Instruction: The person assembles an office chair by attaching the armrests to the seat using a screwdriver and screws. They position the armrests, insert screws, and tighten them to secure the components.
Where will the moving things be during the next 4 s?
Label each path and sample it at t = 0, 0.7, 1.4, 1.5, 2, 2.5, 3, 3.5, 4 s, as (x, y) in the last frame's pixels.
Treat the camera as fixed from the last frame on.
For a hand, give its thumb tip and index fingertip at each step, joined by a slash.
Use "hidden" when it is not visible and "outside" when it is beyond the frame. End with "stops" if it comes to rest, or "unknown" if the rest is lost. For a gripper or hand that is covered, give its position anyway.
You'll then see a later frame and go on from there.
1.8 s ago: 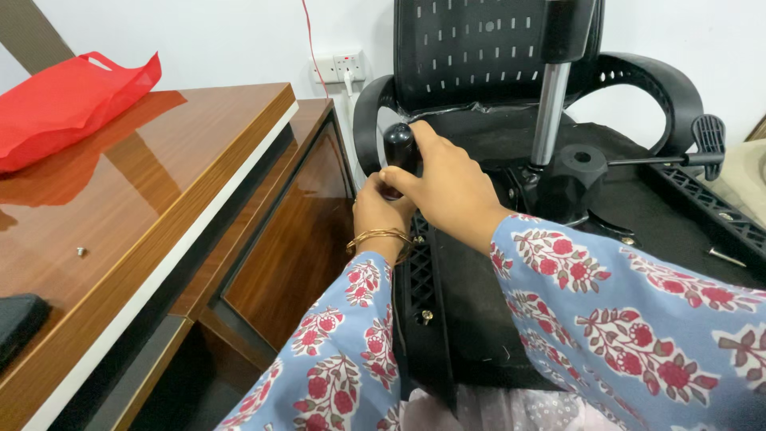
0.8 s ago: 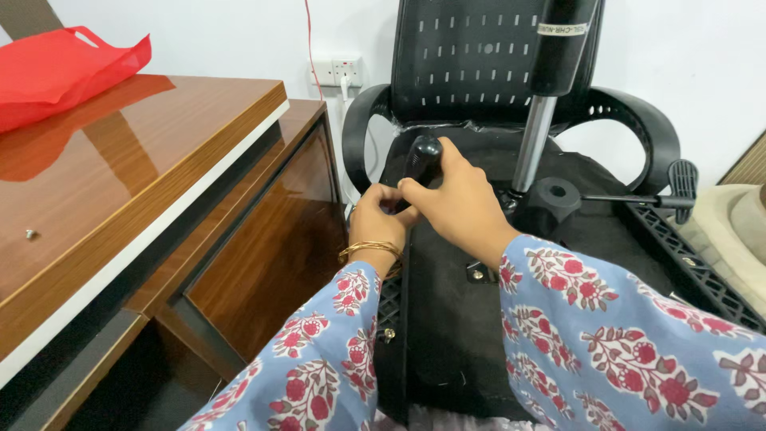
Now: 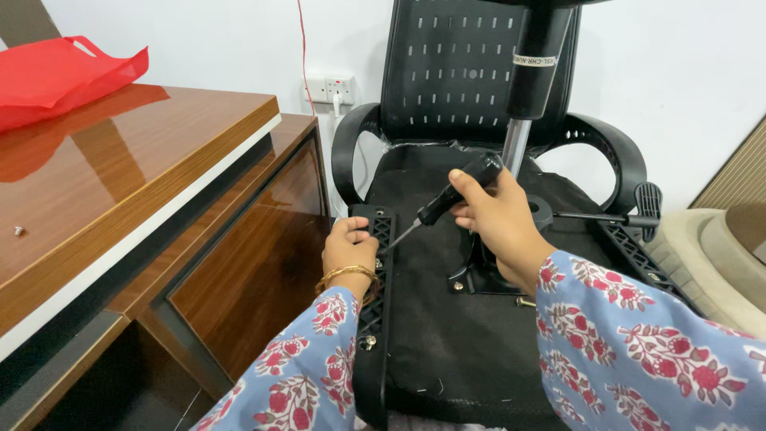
black-handled screwdriver: (437, 207) (475, 211) (500, 260) (500, 260) (495, 249) stops
left hand: (372, 241)/(364, 223) (368, 266)/(371, 263) (369, 256)/(373, 257) (370, 256)/(372, 257) (376, 267)/(364, 265) (373, 265)/(356, 261) (372, 265)/(361, 258) (376, 261)/(374, 252) (373, 262)/(371, 248)
right hand: (456, 176)/(460, 180) (491, 171)/(495, 178) (511, 217)/(514, 227) (509, 218)/(512, 226) (490, 207)/(519, 218) (479, 211)/(504, 212) stops

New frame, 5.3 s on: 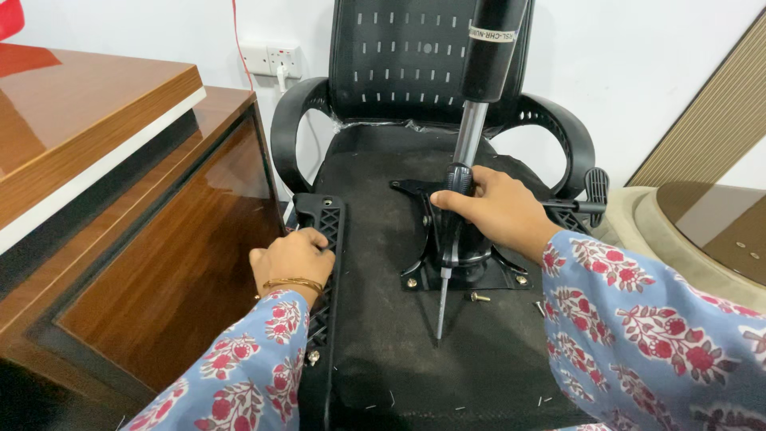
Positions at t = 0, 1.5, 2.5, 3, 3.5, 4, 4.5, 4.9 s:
black-handled screwdriver: (451, 243) (453, 243) (452, 243) (350, 191) (338, 191) (335, 192) (332, 189) (327, 193)
left hand: (324, 254)/(324, 249) (344, 263)/(332, 271) (351, 281)/(318, 241) (310, 242)/(311, 222) (319, 241)/(319, 227) (341, 217)/(329, 193) (343, 206)/(327, 191) (347, 196)/(309, 172)
right hand: (436, 201)/(459, 203) (437, 203)/(460, 205) (435, 191)/(458, 201) (347, 147)/(369, 141) (331, 152)/(354, 141) (315, 156)/(339, 135) (316, 160)/(341, 140) (313, 166)/(346, 133)

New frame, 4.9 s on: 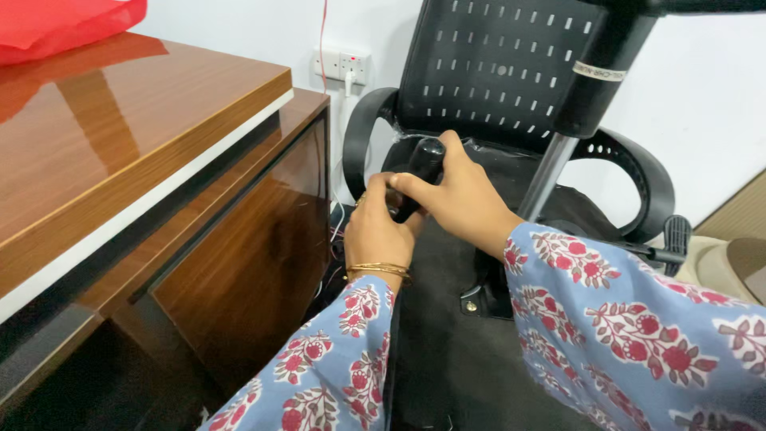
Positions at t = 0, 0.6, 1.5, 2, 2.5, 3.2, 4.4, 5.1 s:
left hand: (426, 211)/(390, 183) (429, 217)/(398, 194) (426, 220)/(391, 183) (422, 229)/(399, 188) (420, 224)/(396, 183) (418, 223)/(386, 209) (414, 219)/(396, 206) (416, 214)/(395, 191)
right hand: (400, 179)/(433, 150) (411, 177)/(436, 141) (414, 176)/(415, 150) (416, 175)/(418, 153) (402, 171)/(413, 148) (392, 156)/(418, 134) (407, 183)/(430, 145) (405, 165)/(421, 138)

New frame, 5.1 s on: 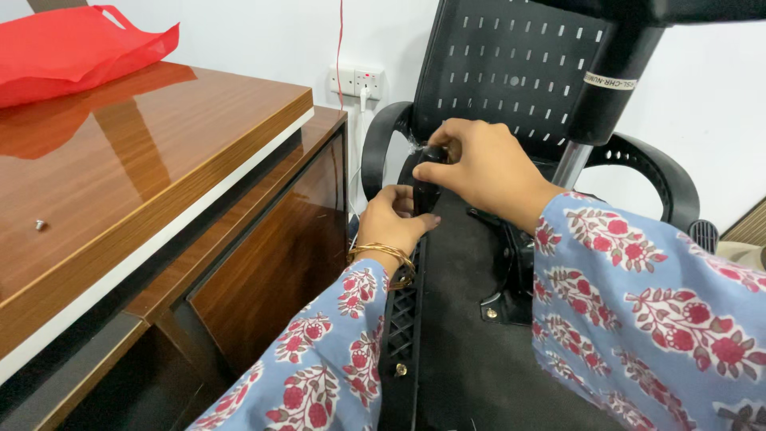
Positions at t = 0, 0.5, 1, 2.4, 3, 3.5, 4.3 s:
left hand: (435, 221)/(413, 199) (429, 223)/(410, 199) (431, 224)/(415, 198) (431, 227)/(410, 207) (442, 222)/(412, 200) (435, 227)/(425, 213) (437, 227)/(420, 204)
right hand: (423, 173)/(439, 147) (409, 181)/(428, 151) (412, 178)/(429, 148) (412, 188)/(423, 150) (407, 187)/(439, 156) (422, 192)/(417, 159) (421, 181)/(420, 147)

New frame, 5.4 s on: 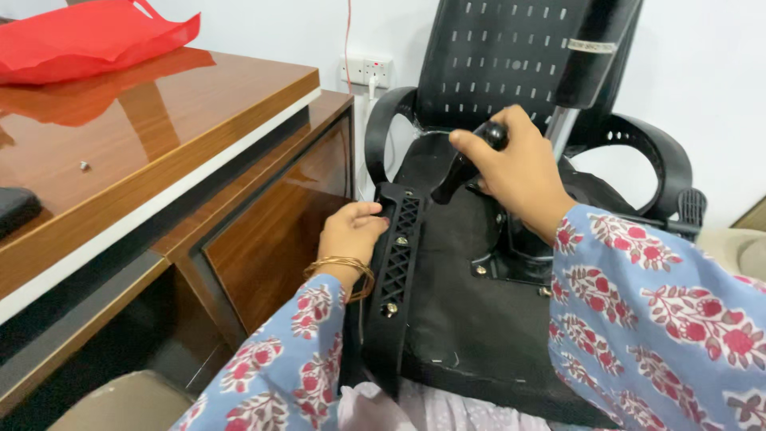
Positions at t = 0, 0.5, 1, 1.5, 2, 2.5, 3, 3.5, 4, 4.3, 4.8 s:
black-handled screwdriver: (446, 188) (433, 231) (427, 230) (420, 228) (424, 224) (414, 237) (408, 233) (409, 236) (408, 229) (408, 227) (393, 223)
left hand: (387, 221)/(380, 208) (388, 230)/(391, 219) (389, 231)/(393, 223) (388, 311)/(392, 290) (385, 320)/(385, 298) (377, 306)/(387, 277) (373, 310)/(383, 292) (377, 318)/(388, 296) (418, 257)/(399, 231) (416, 250)/(392, 241) (405, 245)/(386, 235)
right hand: (454, 140)/(485, 143) (434, 166)/(457, 168) (427, 162)/(454, 160) (426, 164)/(450, 164) (429, 155)/(453, 158) (402, 179)/(430, 164) (403, 174)/(429, 164) (397, 181)/(430, 164) (394, 182)/(426, 168) (389, 178)/(426, 164) (375, 175)/(409, 157)

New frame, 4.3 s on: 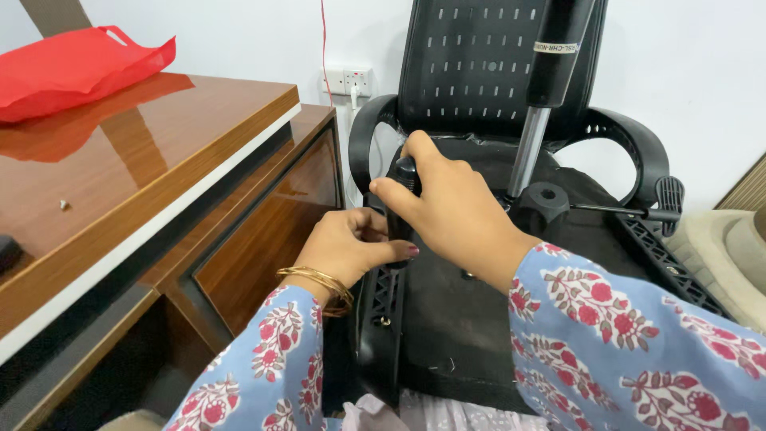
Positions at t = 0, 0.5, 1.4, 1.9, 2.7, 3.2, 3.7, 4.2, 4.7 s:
brass-coloured screw: (384, 321) (398, 323) (394, 329) (387, 333) (392, 335) (390, 323) stops
left hand: (411, 255)/(387, 248) (399, 250)/(381, 242) (384, 249)/(386, 244) (418, 248)/(400, 217) (421, 247)/(402, 219) (423, 242)/(406, 230) (409, 242)/(403, 219) (415, 243)/(398, 222) (418, 243)/(399, 222)
right hand: (376, 187)/(411, 170) (361, 185)/(394, 165) (372, 211)/(385, 156) (400, 196)/(417, 154) (370, 213)/(385, 167) (396, 196)/(396, 167) (362, 202)/(361, 157) (372, 202)/(408, 173) (391, 199)/(418, 162)

